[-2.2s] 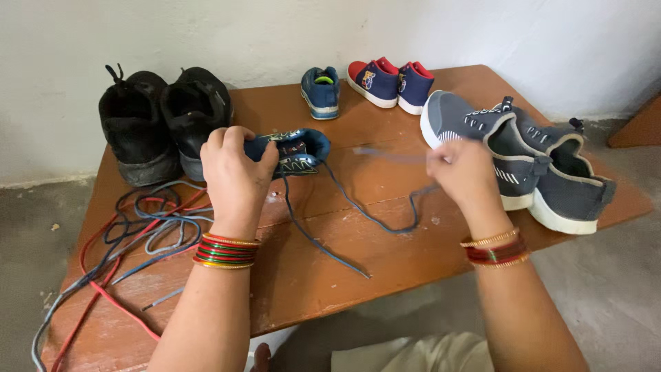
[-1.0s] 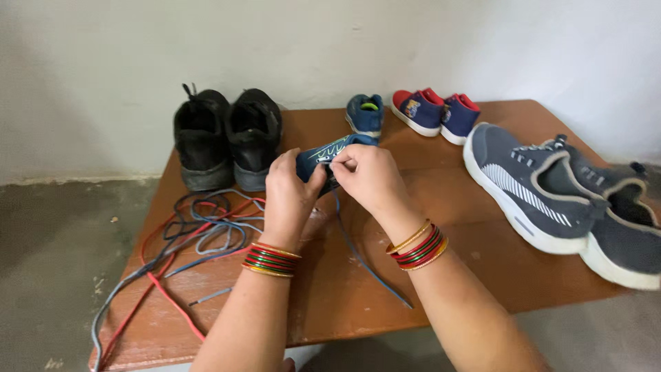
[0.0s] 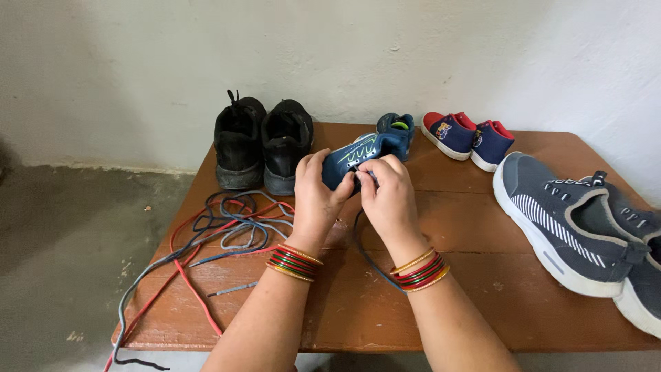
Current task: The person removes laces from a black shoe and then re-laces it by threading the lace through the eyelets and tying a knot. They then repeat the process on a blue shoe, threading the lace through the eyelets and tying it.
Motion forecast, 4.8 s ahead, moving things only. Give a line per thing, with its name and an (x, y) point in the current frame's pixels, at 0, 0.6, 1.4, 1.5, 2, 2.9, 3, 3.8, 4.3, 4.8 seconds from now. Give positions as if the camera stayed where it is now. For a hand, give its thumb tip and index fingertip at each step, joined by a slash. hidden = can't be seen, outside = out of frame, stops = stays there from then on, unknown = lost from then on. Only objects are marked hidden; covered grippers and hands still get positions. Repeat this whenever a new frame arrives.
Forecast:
small blue sneaker: (356, 157) (350, 157) (361, 167) (360, 170) (360, 177) (356, 195) (358, 196) (403, 184) (385, 194) (385, 195)
dark blue shoelace: (358, 240) (357, 237) (365, 244) (369, 247) (377, 248) (375, 243) (377, 244) (371, 174) (405, 235) (406, 227)
left hand: (349, 176)/(326, 150) (347, 172)/(323, 150) (344, 170)/(334, 169) (344, 174)/(333, 174) (346, 185)/(334, 184) (334, 190)/(334, 190) (337, 190)/(337, 191) (172, 154)/(190, 159) (372, 196)/(369, 188) (366, 197)/(360, 197)
right hand: (360, 171)/(363, 166) (363, 171)/(361, 169) (365, 173)/(368, 165) (363, 176)/(366, 168) (354, 186)/(360, 179) (372, 174)/(361, 173) (375, 181)/(364, 174) (428, 173)/(419, 170) (408, 178)/(400, 173) (413, 182)/(417, 189)

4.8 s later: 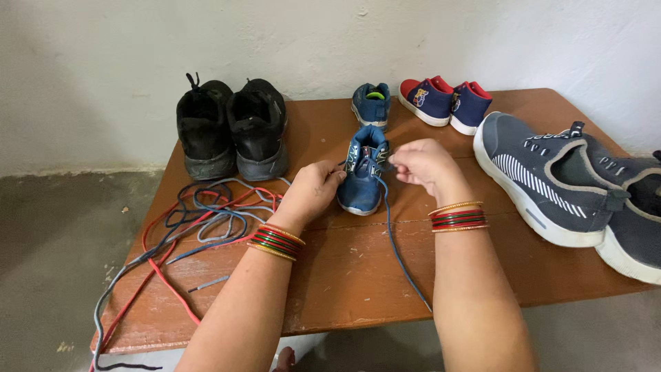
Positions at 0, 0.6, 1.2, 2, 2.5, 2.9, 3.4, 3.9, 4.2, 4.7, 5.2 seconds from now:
small blue sneaker: (364, 172) (365, 175) (354, 182) (304, 203) (370, 191) (391, 186) (396, 185) (414, 185) (420, 200) (423, 241) (423, 241)
dark blue shoelace: (387, 202) (383, 204) (383, 210) (314, 249) (386, 248) (347, 197) (405, 235) (437, 172) (454, 189) (465, 201) (480, 246)
left hand: (343, 175)/(338, 176) (340, 180)/(336, 179) (337, 177)/(334, 179) (293, 160)/(293, 176) (325, 183)/(298, 199) (252, 168)/(246, 190) (358, 174)/(375, 153) (362, 169)/(382, 165) (364, 176)/(379, 169) (363, 235)/(353, 210) (341, 207)/(315, 231)
right hand: (391, 155)/(396, 162) (396, 152)/(398, 159) (373, 136)/(375, 141) (376, 153)/(369, 148) (411, 130)/(399, 152) (413, 131)/(419, 149) (407, 184)/(417, 185) (485, 179)/(484, 175) (587, 222)/(582, 214) (544, 231)/(522, 222) (564, 216)/(533, 206)

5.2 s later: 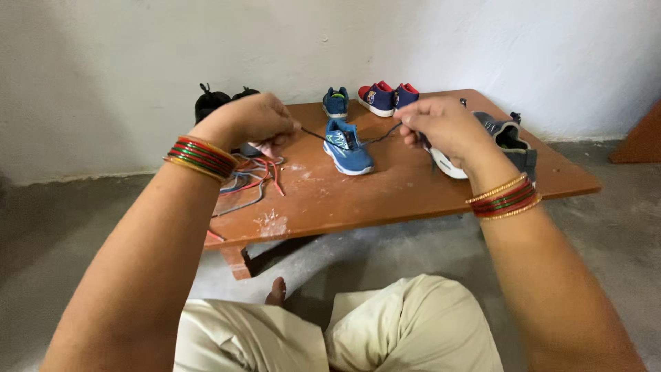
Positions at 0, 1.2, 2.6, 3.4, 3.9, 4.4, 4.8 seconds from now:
dark blue shoelace: (372, 142) (386, 177) (325, 135) (366, 166) (373, 180) (384, 193) (388, 194)
left hand: (296, 126)/(282, 143) (356, 162)/(386, 164) (307, 118)/(320, 145) (287, 216)/(286, 240) (342, 151)/(341, 137) (357, 171)/(348, 147) (356, 174)/(346, 149)
right hand: (406, 117)/(397, 119) (379, 145)/(367, 138) (335, 134)/(318, 111) (453, 116)/(444, 130) (362, 150)/(366, 149) (365, 151)/(365, 151) (374, 151)/(373, 151)

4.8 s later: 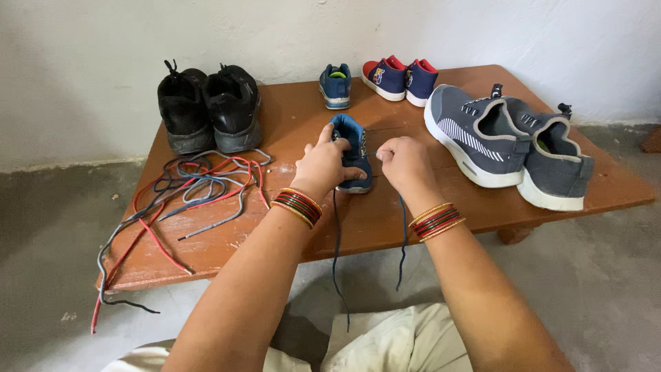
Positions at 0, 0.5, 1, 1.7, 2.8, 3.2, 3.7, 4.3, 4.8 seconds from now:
small blue sneaker: (351, 155) (346, 155) (341, 199) stops
dark blue shoelace: (401, 207) (380, 170) (371, 243) (367, 238) (381, 301) (323, 338) outside (224, 340) (355, 278)
left hand: (362, 184)/(350, 150) (344, 169)/(321, 151) (358, 198)/(347, 197) (363, 239)/(366, 246) (326, 318)/(326, 324) (316, 314)/(313, 320) (278, 359)/(288, 354) (147, 291)/(184, 266) (100, 171)/(127, 205)
right hand: (384, 153)/(383, 153) (378, 178)/(377, 186) (364, 216)/(362, 222) (370, 272)/(370, 278) (408, 346)/(398, 315) outside/(333, 334) outside (234, 339)/(240, 306) (384, 170)/(382, 182)

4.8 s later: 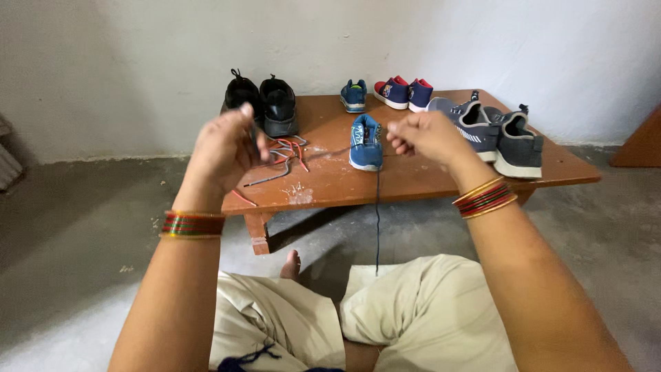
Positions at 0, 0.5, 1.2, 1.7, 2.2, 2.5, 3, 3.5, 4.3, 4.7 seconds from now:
dark blue shoelace: (377, 181) (379, 194) (386, 186) (389, 182) (398, 157) (421, 154) (402, 148) (356, 179) (384, 162) (370, 171)
left hand: (246, 103)/(252, 126) (351, 151)/(340, 160) (355, 150)/(350, 155) (356, 156)/(349, 164) (382, 168)/(353, 159) (382, 168)/(353, 157) (391, 164)/(406, 184) (327, 189)/(332, 205) (338, 134)/(335, 148) (364, 132)/(344, 140)
right hand: (393, 127)/(392, 138) (372, 137)/(383, 147) (369, 135)/(378, 143) (372, 150)/(378, 154) (426, 175)/(424, 179) (499, 184)/(506, 196) (416, 162)/(403, 169) (368, 171)/(376, 167) (391, 132)/(392, 129) (369, 114)/(368, 110)

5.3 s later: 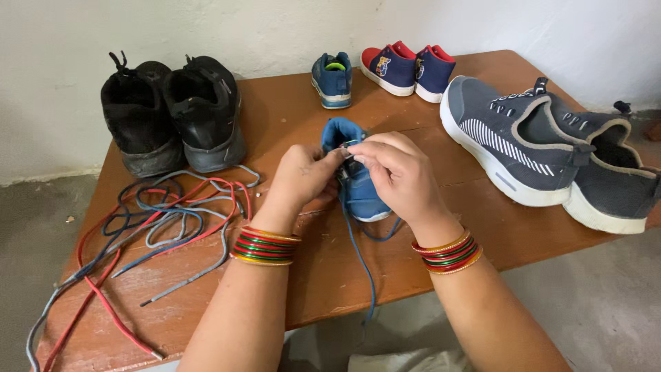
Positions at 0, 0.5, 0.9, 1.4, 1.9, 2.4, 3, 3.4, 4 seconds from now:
small blue sneaker: (354, 172) (360, 170) (362, 171) stops
dark blue shoelace: (351, 229) (361, 227) stops
left hand: (342, 149)/(334, 176) (347, 154)/(346, 173) (352, 149)/(345, 170) (361, 149)/(342, 174) (360, 148)/(340, 173) (353, 153)/(342, 170) (356, 172)/(353, 165) (351, 165)/(347, 164) (341, 151)/(344, 166)
right hand: (366, 157)/(356, 148) (369, 163)/(361, 161) (366, 162)/(364, 157) (366, 168)/(363, 163) (370, 171)/(365, 154) (371, 168)/(373, 163) (371, 167)/(372, 165) (373, 162)/(365, 157) (384, 134)/(379, 142)

